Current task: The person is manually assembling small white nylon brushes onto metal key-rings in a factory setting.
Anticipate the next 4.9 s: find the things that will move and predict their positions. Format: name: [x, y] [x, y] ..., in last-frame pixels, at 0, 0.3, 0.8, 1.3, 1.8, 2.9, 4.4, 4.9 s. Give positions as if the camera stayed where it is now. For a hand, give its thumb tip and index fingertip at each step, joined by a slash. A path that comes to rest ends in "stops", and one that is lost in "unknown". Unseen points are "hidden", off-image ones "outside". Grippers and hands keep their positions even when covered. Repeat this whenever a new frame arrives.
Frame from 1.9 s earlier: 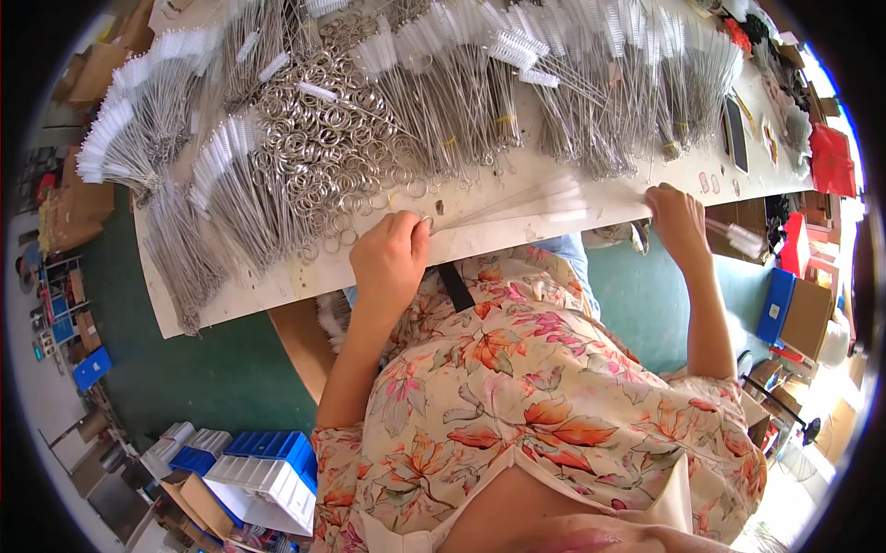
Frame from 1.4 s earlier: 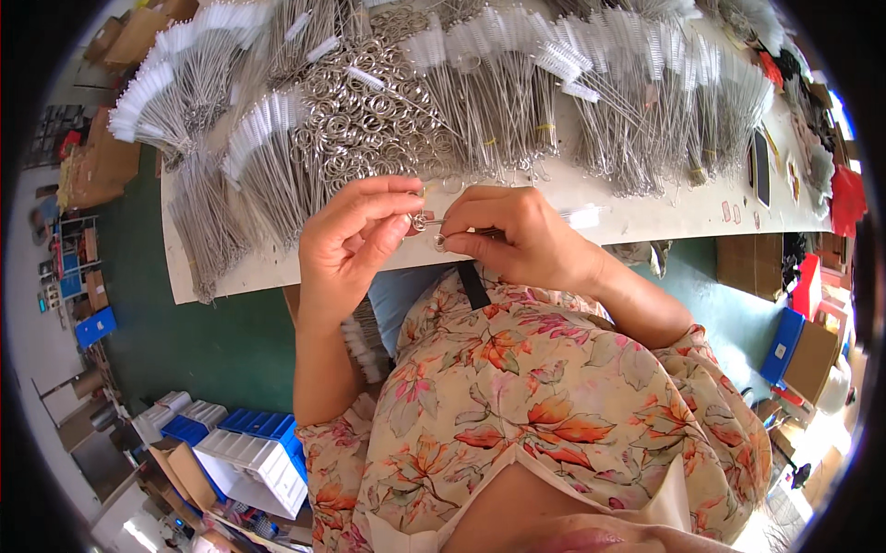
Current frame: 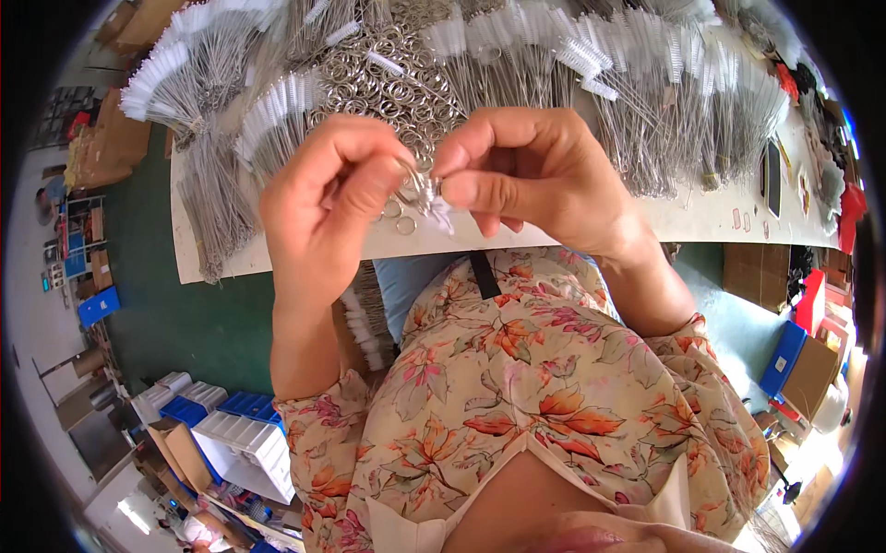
key ring with white brushes: [419, 196] [404, 189] [328, 254] [313, 308] [381, 375] hidden hidden hidden
bunch of white nylon brushes: [438, 202] [420, 188] [332, 259] [315, 309] [381, 375] hidden hidden hidden
left hand: [391, 163]/[399, 131] [378, 162]/[384, 153] [289, 232]/[309, 213] [300, 305]/[304, 308] [415, 352]/[412, 347] [204, 56]/[193, 65] outside [249, 15]/[251, 6]
right hand: [457, 194]/[445, 183] [434, 177]/[424, 170] [356, 244]/[347, 231] [409, 229]/[408, 225] [433, 227]/[435, 224] [538, 165]/[530, 165] outside outside

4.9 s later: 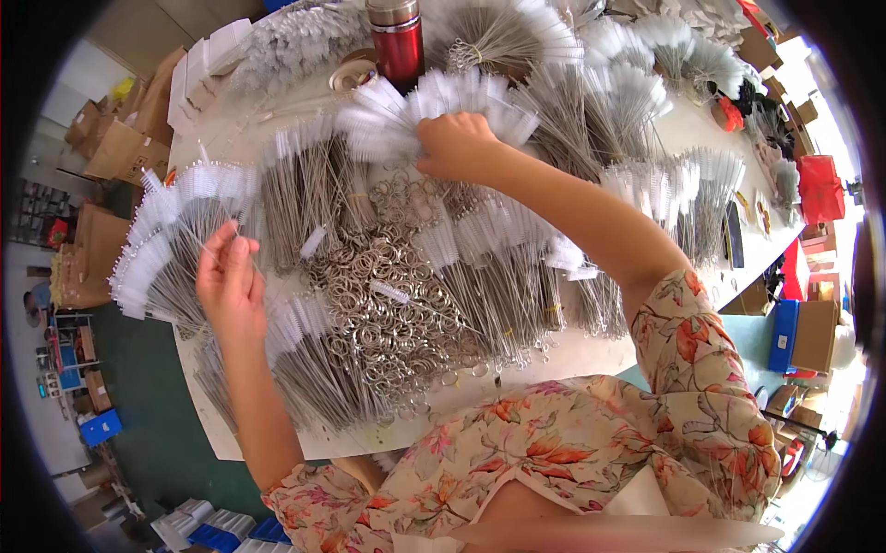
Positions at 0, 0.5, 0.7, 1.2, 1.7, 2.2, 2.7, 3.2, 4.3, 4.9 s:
bunch of white nylon brushes: [215, 200] [153, 326] [122, 352] [162, 347] [181, 347] [202, 376] [264, 370] [477, 302] [559, 421] [533, 401]
left hand: [236, 242]/[231, 223] [186, 338]/[186, 319] [162, 363]/[161, 341] [185, 364]/[196, 336] [203, 370]/[222, 351] [226, 397]/[243, 376] [290, 399]/[309, 383] [501, 340]/[499, 334] [526, 429]/[524, 426] [451, 419]/[465, 410]
right hand: [416, 170]/[435, 142] [464, 115]/[484, 122] [484, 85]/[496, 94] [644, 85]/[655, 93] [637, 52]/[645, 53] [550, 92]/[555, 87] [589, 30]/[587, 31] [516, 372]/[485, 354] [539, 425]/[539, 431] [508, 415]/[503, 407]

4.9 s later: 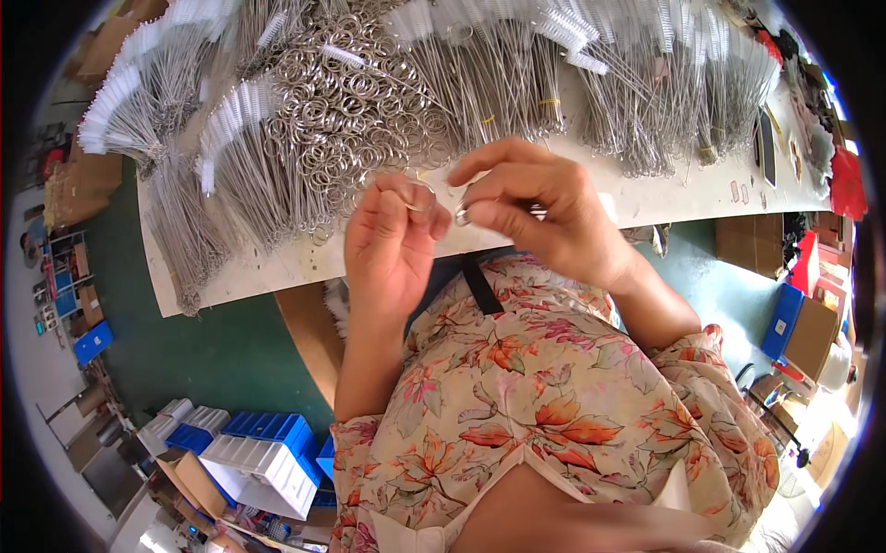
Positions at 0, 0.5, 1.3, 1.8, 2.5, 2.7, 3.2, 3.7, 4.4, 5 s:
bunch of white nylon brushes: [519, 221] [518, 219] [413, 218] [489, 202] [521, 204] stops
metal key ring: [403, 202] [422, 222] [378, 218] [407, 216] [431, 216] stops
bunch of white nylon brushes: hidden hidden hidden hidden [174, 251] [167, 248] [211, 121] [211, 159] [187, 152] [144, 194]
left hand: [385, 200]/[409, 195] [413, 219]/[417, 195] [374, 231]/[353, 196] [340, 215]/[338, 179] [170, 239]/[172, 247] [161, 233]/[165, 242] [220, 161]/[221, 165] [217, 168]/[216, 184] [185, 157]/[189, 152] [177, 223]/[178, 194]
right hand: [475, 209]/[468, 198] [450, 253]/[444, 244] [387, 228]/[382, 225] [424, 213]/[415, 209] [433, 150]/[429, 133] [421, 90]/[425, 74] [479, 9]/outside [600, 21]/[571, 9] unknown

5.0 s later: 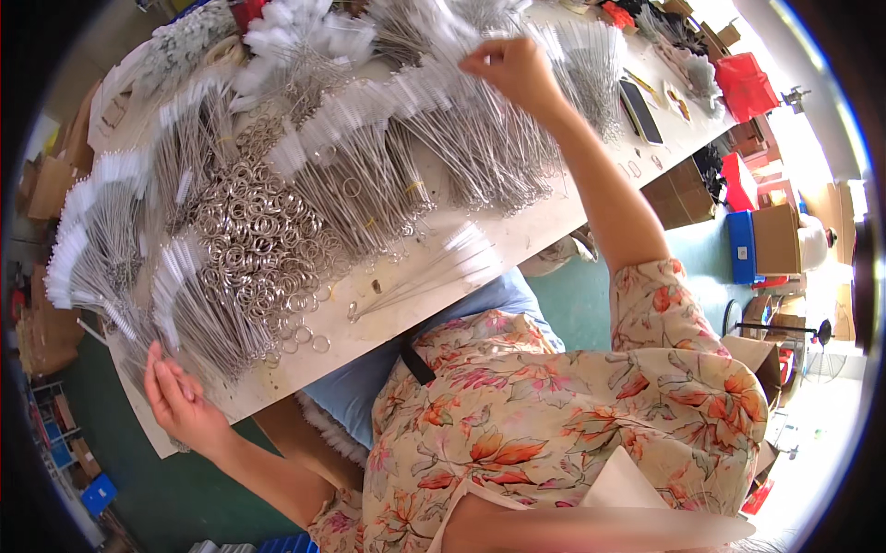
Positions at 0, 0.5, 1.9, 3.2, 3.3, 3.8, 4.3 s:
bunch of white nylon brushes: [432, 275] [432, 275] [432, 275] hidden hidden [433, 270] [408, 302]
metal key ring: [353, 310] [353, 310] [353, 310] hidden hidden [355, 305] [339, 335]
bunch of white nylon brushes: [125, 346] [129, 326] [202, 282] [350, 293] [369, 299] [616, 217] [387, 331]
left hand: [158, 366]/[152, 343] [162, 357]/[157, 333] [206, 316]/[220, 294] [362, 319]/[327, 274] [371, 312]/[348, 295] [358, 308]/[350, 309] [328, 333]/[330, 313]
right hand: [462, 64]/[472, 63] [467, 67]/[486, 65] [623, 6]/[621, 16] [364, 289]/[361, 296] [373, 295]/[376, 307] [553, 218]/[551, 217] [387, 332]/[378, 326]

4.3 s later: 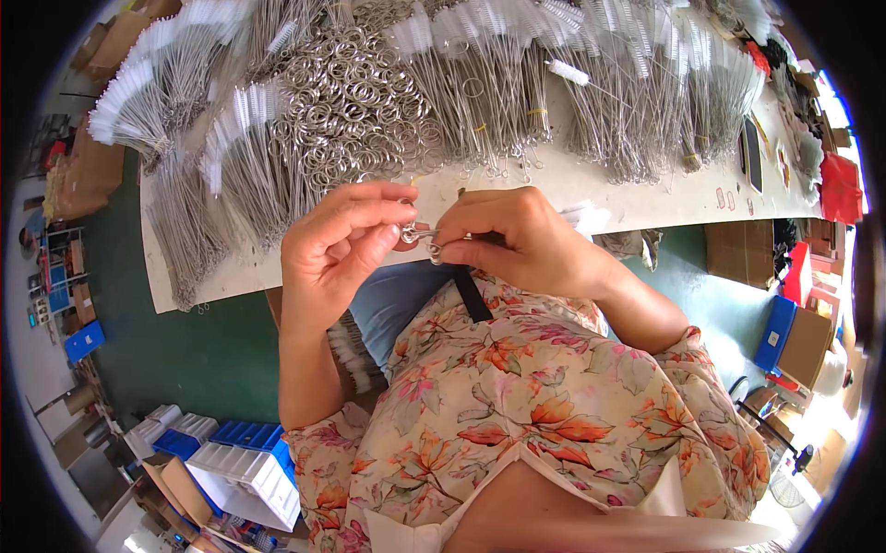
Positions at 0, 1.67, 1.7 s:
bunch of white nylon brushes: [491, 228] [397, 260] [394, 264]
metal key ring: [410, 232] [383, 229] [381, 232]
bunch of white nylon brushes: [457, 250] [412, 224] [409, 223]
left hand: [392, 228]/[404, 206] [375, 219]/[381, 211] [377, 223]/[381, 216]
right hand: [456, 251]/[449, 241] [425, 226]/[416, 225] [423, 227]/[414, 226]

